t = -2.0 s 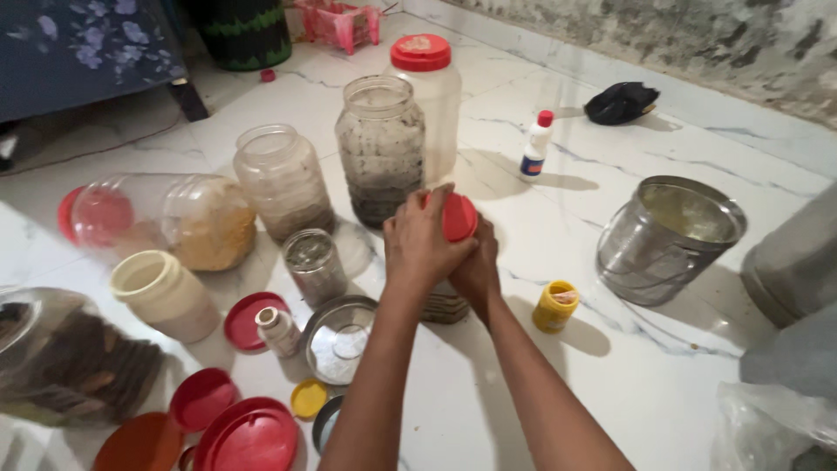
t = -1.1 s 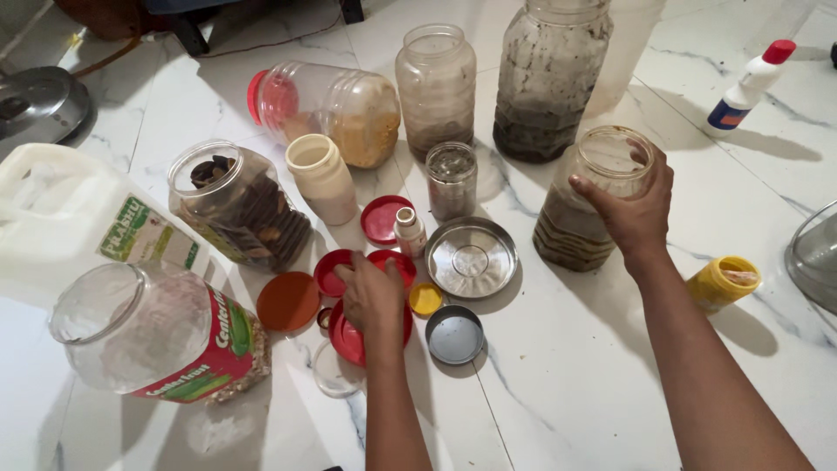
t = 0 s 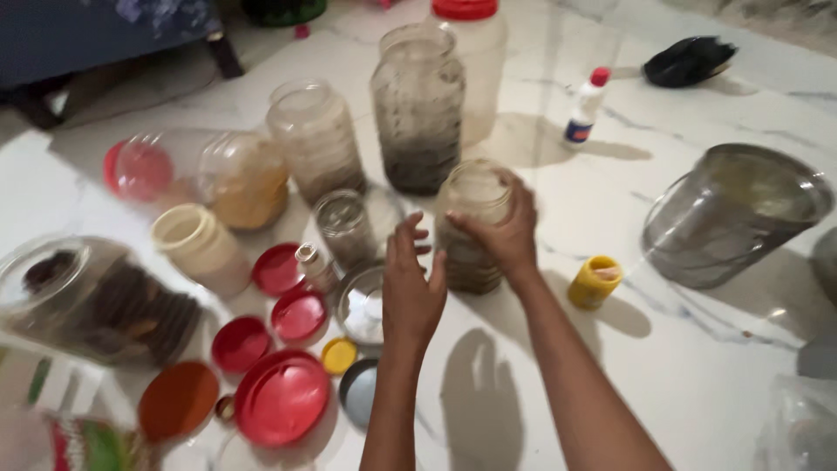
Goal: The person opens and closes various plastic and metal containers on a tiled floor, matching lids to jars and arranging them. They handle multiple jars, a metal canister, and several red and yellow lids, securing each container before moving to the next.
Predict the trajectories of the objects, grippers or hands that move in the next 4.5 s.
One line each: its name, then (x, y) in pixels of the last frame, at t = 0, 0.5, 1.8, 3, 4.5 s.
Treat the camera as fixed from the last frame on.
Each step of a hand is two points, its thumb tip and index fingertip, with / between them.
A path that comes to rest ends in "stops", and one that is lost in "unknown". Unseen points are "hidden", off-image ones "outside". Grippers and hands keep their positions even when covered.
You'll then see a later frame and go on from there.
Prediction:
ribbed clear jar with brown powder: (473, 229) (478, 236) (649, 195) stops
large empty translucent jar: (476, 72) (476, 72) (476, 72) (476, 72) (487, 173)
large red lid with worn sticker: (464, 7) (464, 7) (464, 7) (464, 7) (443, 241)
left hand: (440, 252)/(418, 213) (459, 226)/(438, 185) (443, 148)/(422, 109) (463, 106)/(434, 41) (491, 256)/(441, 168)
right hand: (452, 218)/(495, 172) (452, 226)/(499, 177) (450, 151)/(495, 109) (480, 68)/outside (485, 247)/(475, 193)

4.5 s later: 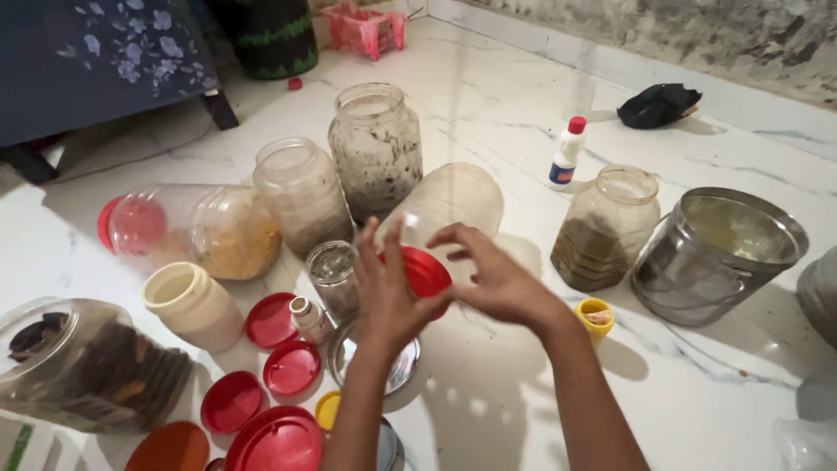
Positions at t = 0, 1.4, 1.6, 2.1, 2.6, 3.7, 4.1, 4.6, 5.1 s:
large empty translucent jar: (447, 216) (466, 248) (469, 242) (484, 228) (485, 230) (486, 229) (476, 232) stops
large red lid with worn sticker: (416, 279) (436, 210) (456, 205) (471, 191) (464, 195) (467, 192) (463, 193) (467, 190) (472, 190)
left hand: (455, 295)/(401, 214) (467, 257)/(433, 165) (490, 253)/(454, 154) (485, 248)/(472, 143) (495, 236)/(455, 140) (486, 256)/(467, 134) (494, 238)/(455, 138) (491, 254)/(461, 140) (499, 249)/(481, 130)
right hand: (446, 287)/(436, 236) (453, 294)/(467, 180) (447, 273)/(478, 165) (460, 254)/(500, 154) stops

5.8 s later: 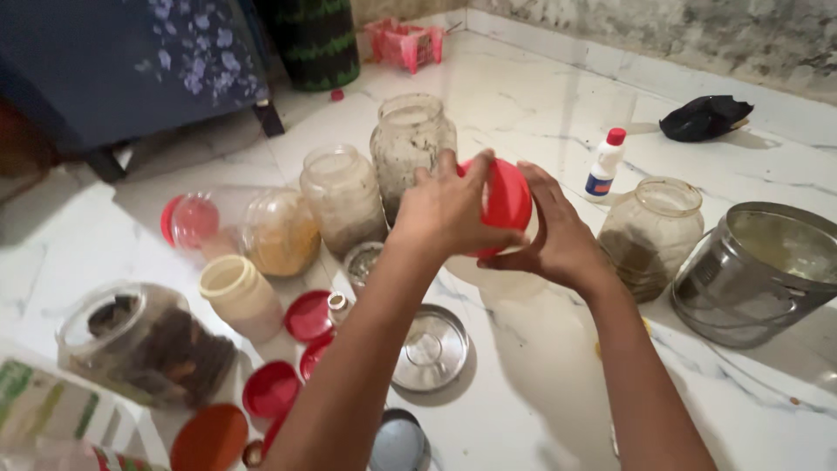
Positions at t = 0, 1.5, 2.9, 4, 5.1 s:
large empty translucent jar: (504, 242) (519, 225) (504, 196) stops
large red lid with worn sticker: (497, 203) (434, 274) (429, 283) stops
left hand: (507, 243)/(484, 150) (393, 259)/(426, 255) (476, 210)/(488, 217) (295, 276)/(294, 266) (165, 364)/(144, 347)
right hand: (483, 269)/(517, 168) (511, 243)/(560, 159) (524, 227)/(546, 224) (295, 286)/(296, 266) (184, 338)/(185, 315)

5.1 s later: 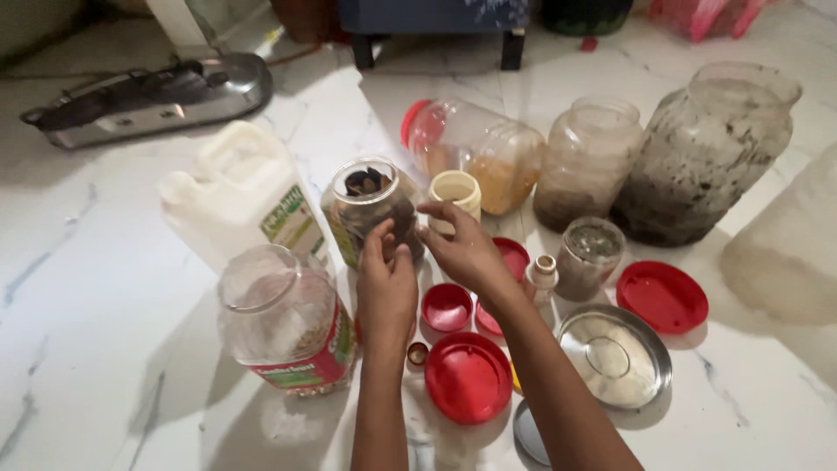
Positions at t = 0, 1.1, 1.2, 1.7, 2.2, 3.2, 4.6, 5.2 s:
clear jar with yellow grains: (477, 154) (477, 154) (477, 154) (477, 154) (477, 154) (467, 151) (456, 171) (450, 146)
pinkish-red lid with handle: (415, 126) (415, 126) (415, 126) (415, 126) (415, 126) (408, 129) (395, 153) (395, 78)
small cream plastic jar: (455, 199) (455, 205) (453, 205) (380, 209) (356, 224) stops
clear jar with dark dried pieces: (371, 213) (345, 205) (329, 200) (282, 182) stops
left hand: (402, 246)/(388, 222) (411, 240)/(392, 208) (393, 235)/(370, 201) (383, 141)/(374, 128) (379, 146)/(367, 132) (395, 119)/(382, 135) (392, 126)/(391, 146) (425, 90)/(397, 69)
right hand: (422, 230)/(423, 210) (439, 229)/(467, 178) (437, 227)/(463, 179) (368, 240)/(385, 186) (428, 167)/(452, 124) (451, 192)/(491, 126) (491, 182)/(529, 172) (477, 192)/(522, 190)

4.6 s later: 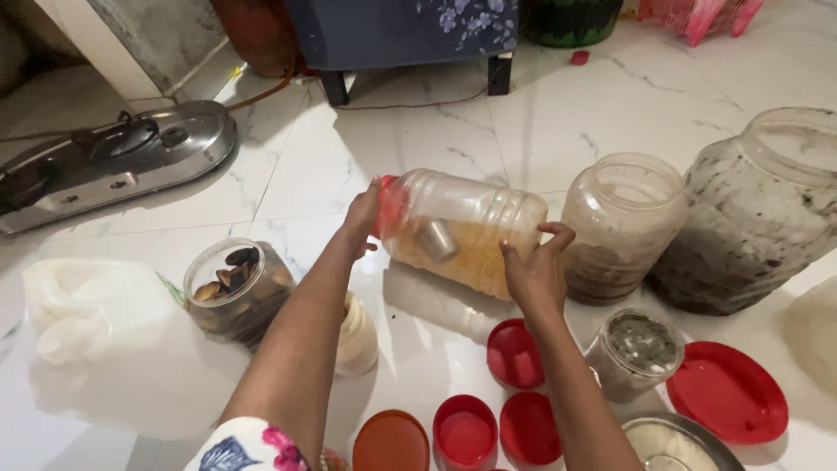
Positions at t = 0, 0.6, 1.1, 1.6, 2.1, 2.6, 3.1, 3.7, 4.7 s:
clear jar with yellow grains: (462, 233) (453, 208) (512, 233) (511, 228) (508, 234) (499, 240) (486, 248) (487, 257) (477, 251)
pinkish-red lid with handle: (385, 207) (377, 135) (509, 126) (514, 136) (471, 172) (467, 170) (439, 190) (435, 242) (426, 226)
left hand: (377, 176)/(378, 193) (415, 144)/(378, 118) (512, 155)/(517, 118) (461, 128)/(435, 111) (492, 219)/(494, 110) (487, 200)/(484, 114) (489, 170)/(444, 115) (397, 299)/(498, 235) (440, 274)/(448, 147)
right hand: (506, 242)/(550, 226) (486, 246)/(537, 235) (460, 188)/(533, 92) (490, 206)/(530, 114) (473, 243)/(510, 116) (446, 235)/(491, 127) (440, 252)/(464, 140) (472, 279)/(472, 150) (448, 270)/(461, 151)

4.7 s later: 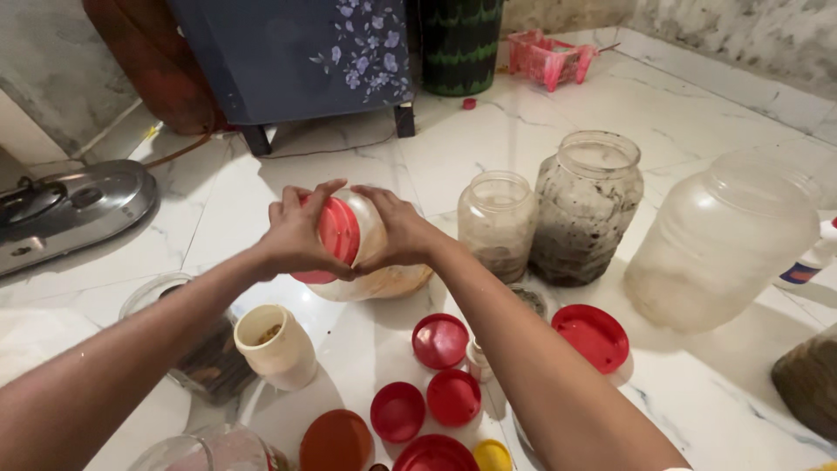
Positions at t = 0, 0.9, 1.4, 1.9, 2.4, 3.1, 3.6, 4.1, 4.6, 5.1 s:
clear jar with yellow grains: (373, 255) (396, 252) (386, 255) (384, 257) (390, 261) (383, 261) (385, 255) (387, 260) (390, 259) (388, 238)
pinkish-red lid with handle: (327, 238) (343, 209) (332, 237) (331, 236) (344, 242) (329, 237) (337, 228) (337, 239) (343, 242) (294, 229)
left hand: (349, 282)/(343, 182) (373, 185)/(321, 175) (311, 297)/(370, 221) (346, 272)/(324, 181) (318, 301)/(381, 216) (378, 237)/(308, 178) (356, 279)/(339, 182) (316, 294)/(357, 196) (328, 296)/(375, 209) (295, 203)/(300, 206)
right hand: (357, 278)/(356, 185) (347, 266)/(365, 182) (357, 280)/(347, 185) (357, 283)/(343, 192) (367, 283)/(353, 187) (357, 285)/(344, 196) (360, 281)/(347, 185) (362, 285)/(347, 190) (368, 283)/(353, 192) (386, 254)/(386, 170)

